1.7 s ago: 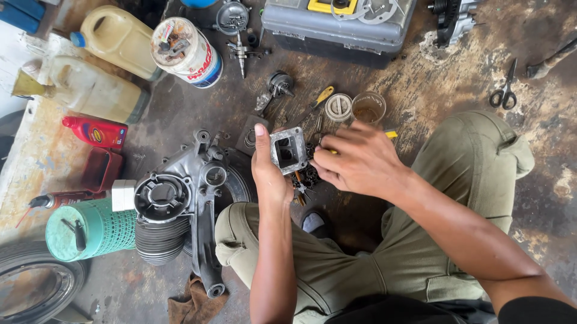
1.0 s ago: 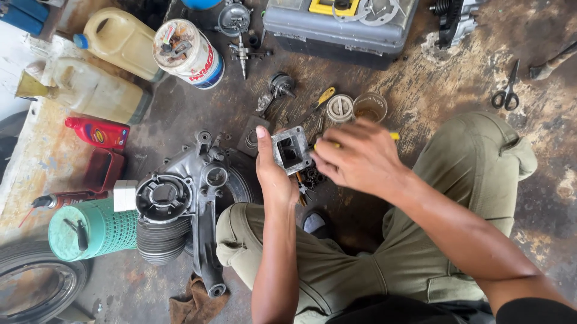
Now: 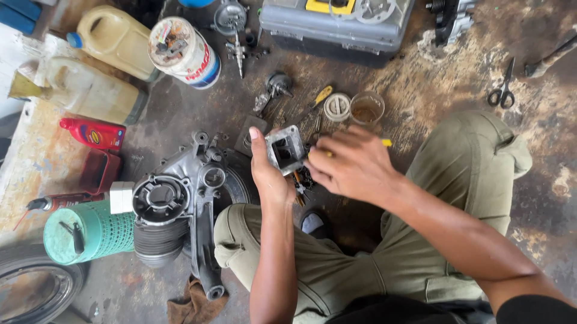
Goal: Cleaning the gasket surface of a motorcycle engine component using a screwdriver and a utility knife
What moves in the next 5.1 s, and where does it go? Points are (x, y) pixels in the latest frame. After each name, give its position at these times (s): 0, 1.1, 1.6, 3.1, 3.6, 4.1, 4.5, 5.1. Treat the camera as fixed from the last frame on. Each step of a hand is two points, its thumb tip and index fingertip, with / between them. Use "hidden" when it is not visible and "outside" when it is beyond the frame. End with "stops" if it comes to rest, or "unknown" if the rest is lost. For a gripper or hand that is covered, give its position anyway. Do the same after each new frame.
yellow utility knife: (350, 149) (354, 147) (350, 147) (344, 151) (344, 151) (349, 144) (349, 143) (323, 145)
left hand: (251, 132)/(279, 130) (250, 132)/(278, 130) (240, 138)/(272, 128) (239, 141)/(266, 128) (238, 145)/(267, 131) (241, 143)/(267, 132) (241, 143)/(268, 131) (236, 148)/(271, 128)
right hand: (306, 161)/(318, 160) (314, 161)/(324, 159) (310, 156)/(323, 156) (307, 150)/(320, 158) (307, 154)/(322, 159) (311, 144)/(327, 151) (312, 145)/(326, 153) (299, 160)/(308, 148)

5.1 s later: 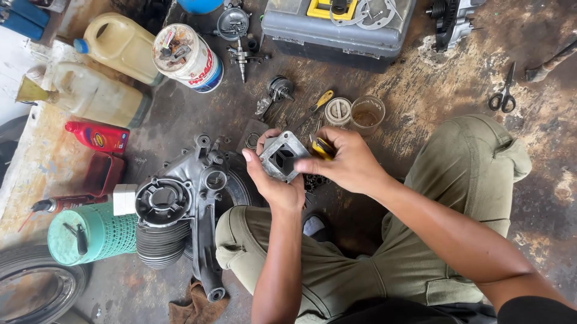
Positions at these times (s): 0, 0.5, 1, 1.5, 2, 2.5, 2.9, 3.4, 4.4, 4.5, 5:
metal reed valve block: (284, 157) (279, 157) (274, 156) (276, 162) (275, 162) (279, 171) (277, 171) (276, 172) (314, 166) (310, 163) (307, 164)
yellow utility knife: (325, 148) (342, 157) (331, 149) (327, 152) (329, 155) (328, 152) (332, 160) (349, 175) (389, 164) (389, 177) (349, 193)
left hand: (238, 151)/(273, 132) (229, 155)/(267, 131) (224, 157)/(261, 133) (229, 164)/(262, 137) (228, 164)/(260, 137) (233, 178)/(271, 146) (232, 183)/(269, 147) (232, 185)/(263, 145) (285, 172)/(312, 129) (281, 172)/(300, 138) (276, 176)/(296, 144)
right hand: (301, 163)/(310, 151) (314, 143)/(310, 151) (324, 142)/(318, 125) (310, 157)/(319, 157) (313, 154)/(324, 163) (304, 177)/(319, 143) (306, 177)/(319, 160) (313, 179)/(312, 162) (348, 154)/(355, 146) (340, 185)/(353, 151) (324, 187)/(322, 164)

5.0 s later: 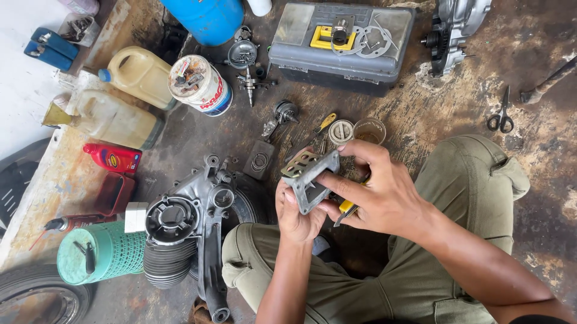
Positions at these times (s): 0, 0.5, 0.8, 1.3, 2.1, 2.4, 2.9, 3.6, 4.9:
metal reed valve block: (310, 178) (313, 179) (314, 188) (313, 186) (310, 186) (311, 199) (308, 191) (304, 171) (306, 169)
yellow utility knife: (350, 205) (346, 209) (352, 216) (345, 215) (341, 215) (364, 218) (359, 208) (335, 193) (332, 195)
left hand: (281, 190)/(300, 160) (286, 193)/(305, 180) (286, 201)/(308, 178) (286, 195)/(310, 175) (282, 199)/(294, 168) (276, 195)/(294, 167) (276, 196)/(294, 161) (276, 184)/(295, 158) (277, 175)/(292, 160)
right hand: (326, 200)/(324, 179) (326, 201)/(321, 178) (328, 213)/(327, 186) (324, 214)/(323, 184) (321, 211)/(315, 183) (324, 224)/(357, 165) (318, 217)/(340, 158) (315, 194)/(314, 169) (315, 192)/(314, 171)

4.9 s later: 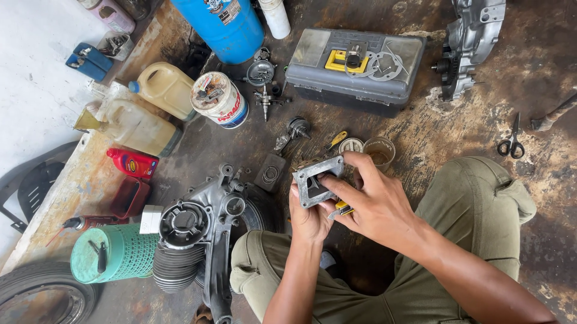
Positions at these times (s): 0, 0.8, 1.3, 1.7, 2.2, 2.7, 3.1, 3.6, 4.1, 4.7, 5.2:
metal reed valve block: (318, 181) (317, 183) (319, 183) (317, 180) (323, 174) (324, 171) (326, 165) (328, 171) (318, 184) (320, 187) (313, 202)
yellow utility knife: (343, 206) (356, 201) (364, 193) (363, 194) (367, 187) (368, 182) (369, 180) (369, 180) (355, 183) (356, 184) (354, 192)
left hand: (289, 185)/(305, 172) (291, 185)/(305, 160) (294, 185)/(317, 158) (281, 170)/(303, 152) (301, 194)/(291, 175) (291, 179)/(301, 186) (315, 184)/(301, 171) (324, 203)/(288, 156) (344, 215)/(310, 163) (345, 222)/(315, 170) (318, 232)/(304, 155)
right hand: (327, 202)/(327, 182) (330, 197)/(340, 152) (330, 201)/(334, 150) (330, 195)/(332, 160) (332, 190)/(340, 147) (331, 188)/(342, 143) (334, 189)/(346, 139) (336, 196)/(339, 141) (331, 200)/(323, 149) (332, 202)/(325, 149) (330, 213)/(322, 167)

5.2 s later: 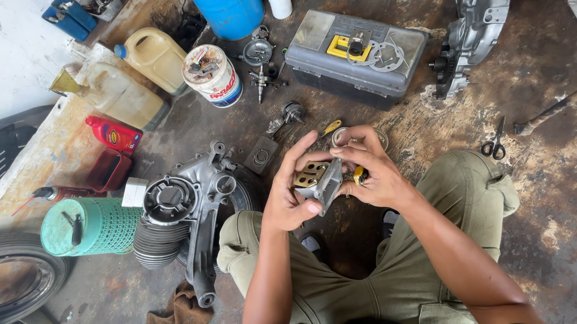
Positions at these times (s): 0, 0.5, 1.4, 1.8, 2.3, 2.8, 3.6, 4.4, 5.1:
metal reed valve block: (318, 183) (306, 170) (301, 160) (305, 158) (304, 158) (305, 158) (306, 159) (309, 160) (311, 161)
yellow utility knife: (361, 175) (375, 166) (353, 173) (364, 165) (363, 167) (366, 166) (369, 166) (372, 166) (373, 165)
left hand: (323, 211)/(312, 135) (333, 194)/(299, 135) (328, 179)/(286, 132) (331, 178)/(289, 137) (331, 175)/(287, 135) (329, 173)/(286, 137) (331, 175)/(288, 138) (333, 176)/(289, 139) (337, 178)/(291, 140)
right hand: (333, 195)/(331, 147) (360, 174)/(345, 148) (344, 180)/(346, 160) (355, 167)/(343, 147) (349, 167)/(344, 160) (348, 162)/(344, 157) (354, 159)/(346, 159) (360, 156)/(353, 160) (361, 158)/(353, 159)

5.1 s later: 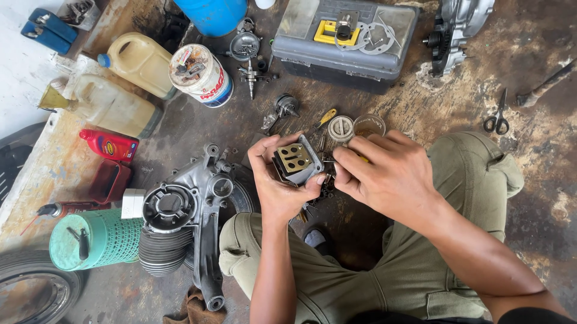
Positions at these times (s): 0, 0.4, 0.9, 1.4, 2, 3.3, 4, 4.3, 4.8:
yellow utility knife: (360, 160) (351, 164) (344, 170) (341, 174) (344, 171) (342, 167) stops
left hand: (325, 176)/(275, 140) (320, 171)/(267, 141) (324, 171)/(263, 143) (324, 171)/(264, 145) (322, 167)/(267, 146) stops
right hand: (346, 154)/(338, 155) (344, 168)/(344, 156) (331, 176)/(325, 150) (329, 177)/(321, 166) (331, 176)/(333, 163) (334, 167)/(323, 153) stops

